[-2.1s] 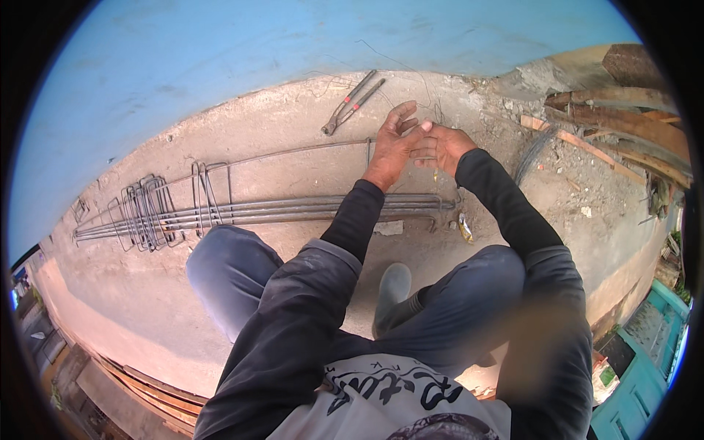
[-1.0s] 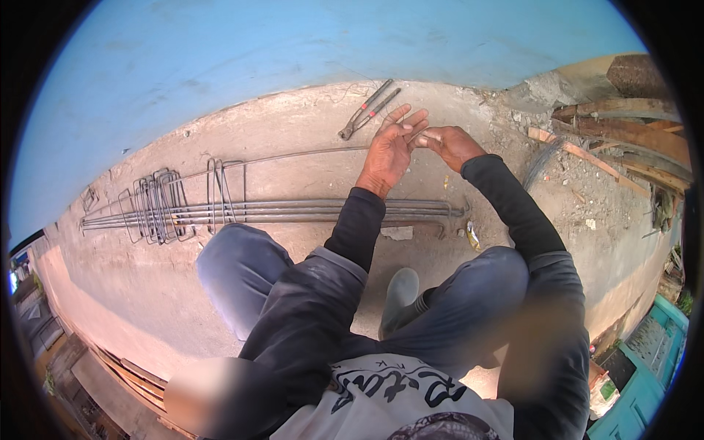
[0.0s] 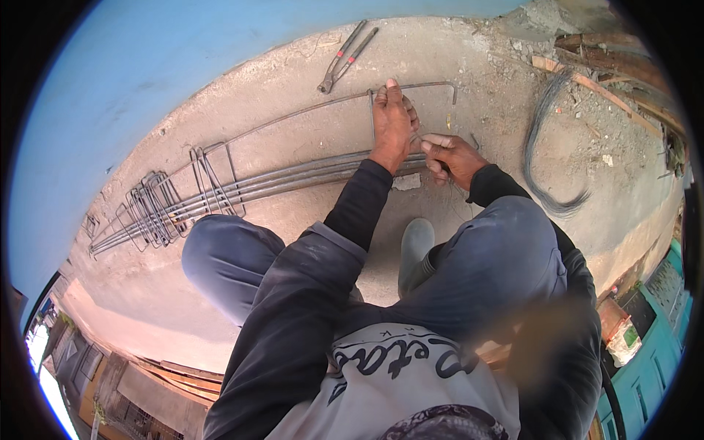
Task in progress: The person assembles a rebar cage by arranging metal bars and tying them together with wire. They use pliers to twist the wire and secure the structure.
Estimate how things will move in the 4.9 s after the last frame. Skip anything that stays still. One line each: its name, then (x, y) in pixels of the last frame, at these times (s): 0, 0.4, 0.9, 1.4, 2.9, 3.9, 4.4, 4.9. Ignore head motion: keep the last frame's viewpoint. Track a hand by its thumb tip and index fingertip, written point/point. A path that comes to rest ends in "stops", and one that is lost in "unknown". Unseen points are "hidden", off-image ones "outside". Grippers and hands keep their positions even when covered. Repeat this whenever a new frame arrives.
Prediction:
long rebar with hooked end: (275, 190) (275, 190) (291, 190) (283, 179) (292, 173) (291, 179) stops
rectangular steel stirrup: (372, 119) (372, 119) (372, 119) (383, 131) (381, 115) (371, 116) stops
left hand: (395, 82)/(403, 97) (359, 154)/(354, 149) (368, 168)/(361, 149) (358, 86)/(373, 91) (368, 167)/(363, 160) (383, 166)/(375, 160) stops
right hand: (429, 146)/(417, 149) (451, 168)/(457, 168) (461, 159)/(466, 168) (460, 146)/(463, 156) (465, 158)/(469, 160) (480, 139)/(479, 146) (467, 141)/(464, 148) (475, 163)/(465, 163)

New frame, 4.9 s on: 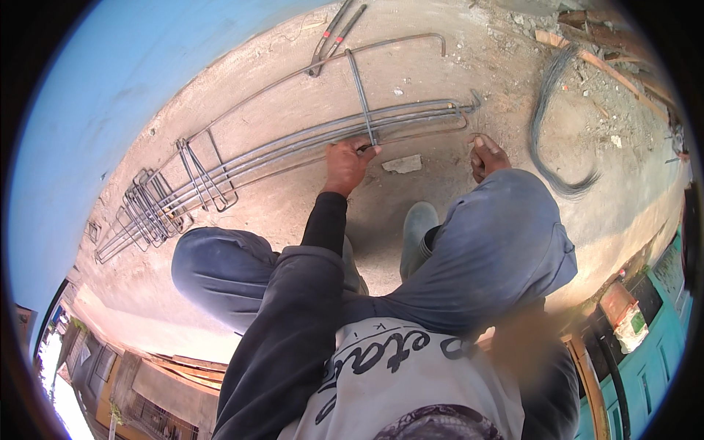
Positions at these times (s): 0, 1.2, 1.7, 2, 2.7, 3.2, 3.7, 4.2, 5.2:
right hand: (476, 140)/(466, 140) (388, 145)/(383, 141) (389, 144)/(381, 141) (389, 143)/(383, 140) (387, 143)/(384, 138) (383, 139)/(383, 139) (380, 151)/(381, 145) stops

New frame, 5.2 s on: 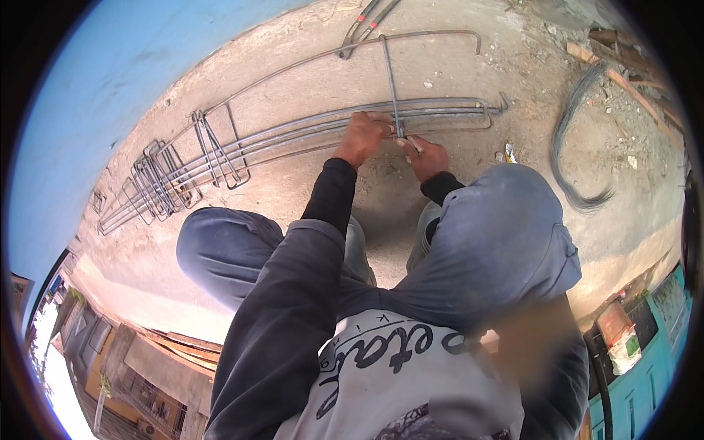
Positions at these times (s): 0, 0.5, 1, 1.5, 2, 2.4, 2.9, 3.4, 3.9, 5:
left hand: (394, 132)/(392, 125) (390, 125)/(390, 127) (393, 132)/(393, 128) (399, 149)/(397, 135) (402, 144)/(397, 135) (398, 130)/(395, 132) (393, 126)/(388, 125) stops
right hand: (399, 144)/(403, 136) (398, 144)/(403, 137) (399, 144)/(408, 143) (407, 148)/(407, 140) (414, 145)/(414, 138) (417, 145)/(414, 138) (408, 140)/(406, 137) (409, 138)/(410, 138) (410, 134)/(405, 131) (406, 125)/(405, 131)

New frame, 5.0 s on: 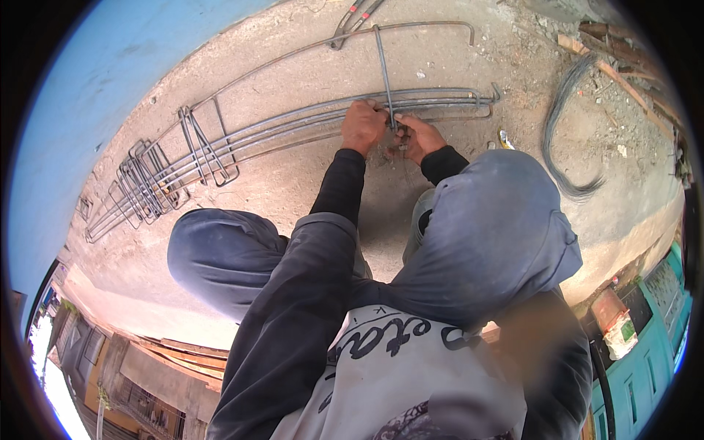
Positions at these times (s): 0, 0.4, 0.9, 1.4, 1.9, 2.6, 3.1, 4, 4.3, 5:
piece of thin tie wire: (393, 129) (395, 129) (396, 128) (394, 131) (397, 134) (398, 131) (395, 133) (397, 139) (415, 156) (417, 159)
left hand: (386, 113)/(381, 114) (386, 112)/(382, 113) (387, 109)/(384, 109) (380, 109)/(379, 110) (394, 139)/(395, 131) (389, 134)/(394, 130) (391, 134)/(394, 131) (392, 135)/(391, 132) (389, 128)/(388, 124) (397, 119)/(388, 123)
right hand: (399, 115)/(398, 122) (399, 123)/(397, 127) (400, 129)/(400, 131) (395, 139)/(400, 133) (397, 137)/(400, 136) (401, 138)/(401, 132) (404, 145)/(404, 148) (399, 151)/(405, 162) (403, 63)/(405, 60) outside

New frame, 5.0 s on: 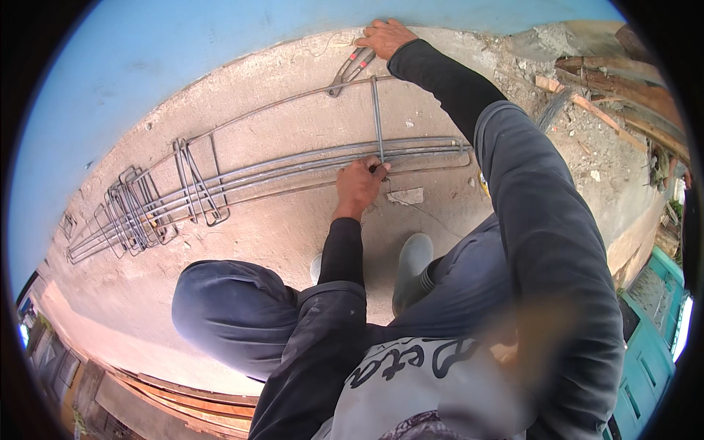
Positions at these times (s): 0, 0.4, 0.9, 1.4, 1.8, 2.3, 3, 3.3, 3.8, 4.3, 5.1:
pliers with red-banded handles: (356, 63) (356, 38) (434, 174) (421, 194) (406, 208) (396, 212) (394, 219) (399, 217) (402, 222) (424, 206) (430, 203)
piece of thin tie wire: (405, 206) (419, 210) (390, 187) (390, 182) (388, 185) (384, 183) (384, 186) hidden hidden hidden hidden
left hand: (387, 167)/(377, 170) (388, 165)/(379, 171) (391, 156)/(382, 167) (390, 153)/(383, 166) (388, 149)/(382, 163) (385, 142)/(383, 161) (379, 119)/(386, 133) (387, 175)/(387, 194) (404, 182)/(412, 195) (418, 179)/(422, 187) (416, 177)/(415, 186)
right hand: (378, 43)/(356, 40) (389, 46)/(387, 26) (456, 201)/(446, 180) (452, 216)/(438, 194) (428, 243)/(424, 213) (398, 246)/(410, 221) (387, 241)/(390, 238) (397, 232)/(391, 238) (403, 226)/(398, 233) (432, 221)/(437, 210) (445, 213)/(444, 198)

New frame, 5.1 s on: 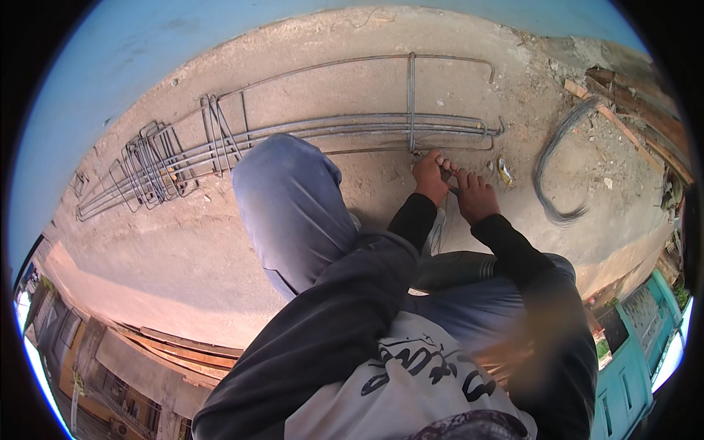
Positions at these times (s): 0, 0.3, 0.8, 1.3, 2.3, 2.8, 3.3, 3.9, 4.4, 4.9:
pliers with red-banded handles: (450, 177) (451, 172) (453, 179) (454, 185) (435, 190) (432, 198) (426, 192) (444, 187) (533, 129) (542, 100)
piece of thin tie wire: hidden hidden hidden hidden (415, 155) (413, 156) (410, 157) (406, 155) (449, 131) (434, 115)
left hand: (438, 151)/(437, 159) (439, 145)/(437, 154) (434, 145)/(439, 154) (451, 157)/(447, 161) (436, 155)/(438, 162) (423, 152)/(425, 163) (414, 152)/(405, 159) (402, 143)/(406, 150) (449, 119)/(454, 125) (415, 76)/(433, 85)
right hand: (462, 188)/(463, 174) (462, 181)/(461, 168) (444, 194)/(444, 198) (452, 197)/(464, 193) (435, 209)/(437, 217) (431, 202)/(419, 213) (432, 222)/(429, 212) (464, 197)/(464, 198) (561, 154)/(569, 145) (438, 59)/(414, 61)

